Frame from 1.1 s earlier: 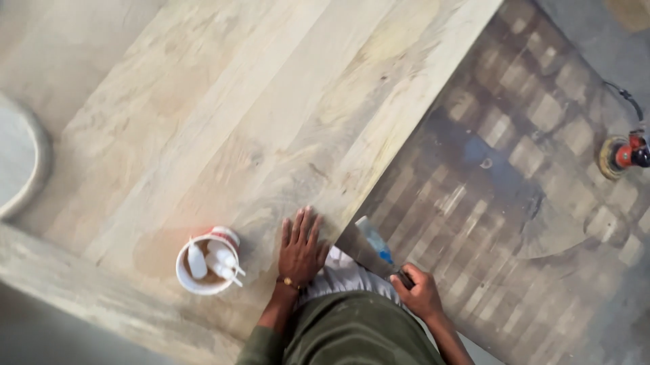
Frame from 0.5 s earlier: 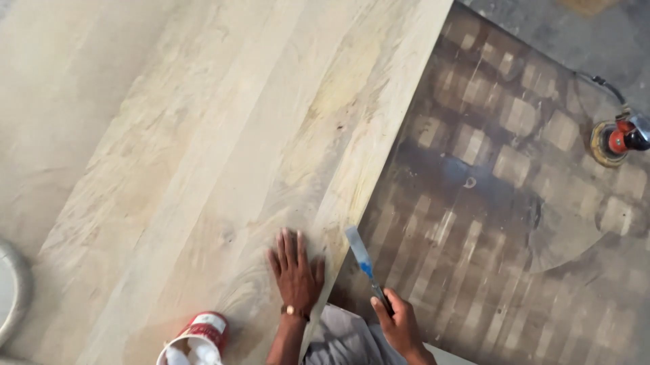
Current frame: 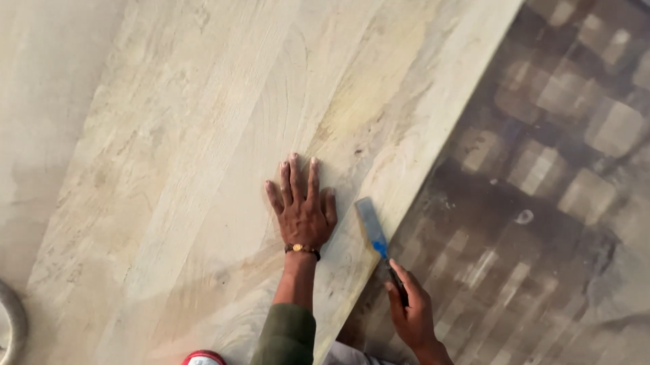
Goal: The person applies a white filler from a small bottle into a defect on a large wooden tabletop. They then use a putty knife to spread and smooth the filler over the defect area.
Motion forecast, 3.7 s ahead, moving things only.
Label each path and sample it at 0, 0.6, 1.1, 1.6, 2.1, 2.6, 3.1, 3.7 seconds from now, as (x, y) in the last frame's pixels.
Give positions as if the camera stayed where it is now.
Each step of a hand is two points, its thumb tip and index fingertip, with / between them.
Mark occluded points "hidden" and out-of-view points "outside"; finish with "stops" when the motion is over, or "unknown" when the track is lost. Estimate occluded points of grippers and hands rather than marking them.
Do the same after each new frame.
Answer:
flat metal chisel with blue neck and dark handle: (380, 246) (378, 208) (378, 210) (390, 231) (513, 231) (523, 234) (518, 234) (504, 235)
left hand: (330, 195)/(313, 163) (328, 191)/(314, 163) (328, 193)/(313, 164) (333, 199)/(318, 168) (336, 194)/(318, 163) (340, 197)/(325, 167) (333, 195)/(317, 169) (325, 207)/(308, 179)
right hand: (389, 287)/(393, 265) (386, 244)/(386, 222) (385, 243)/(385, 220) (398, 259)/(409, 251) (488, 255)/(505, 254) (502, 258)/(519, 254) (496, 258)/(512, 253) (486, 262)/(502, 256)

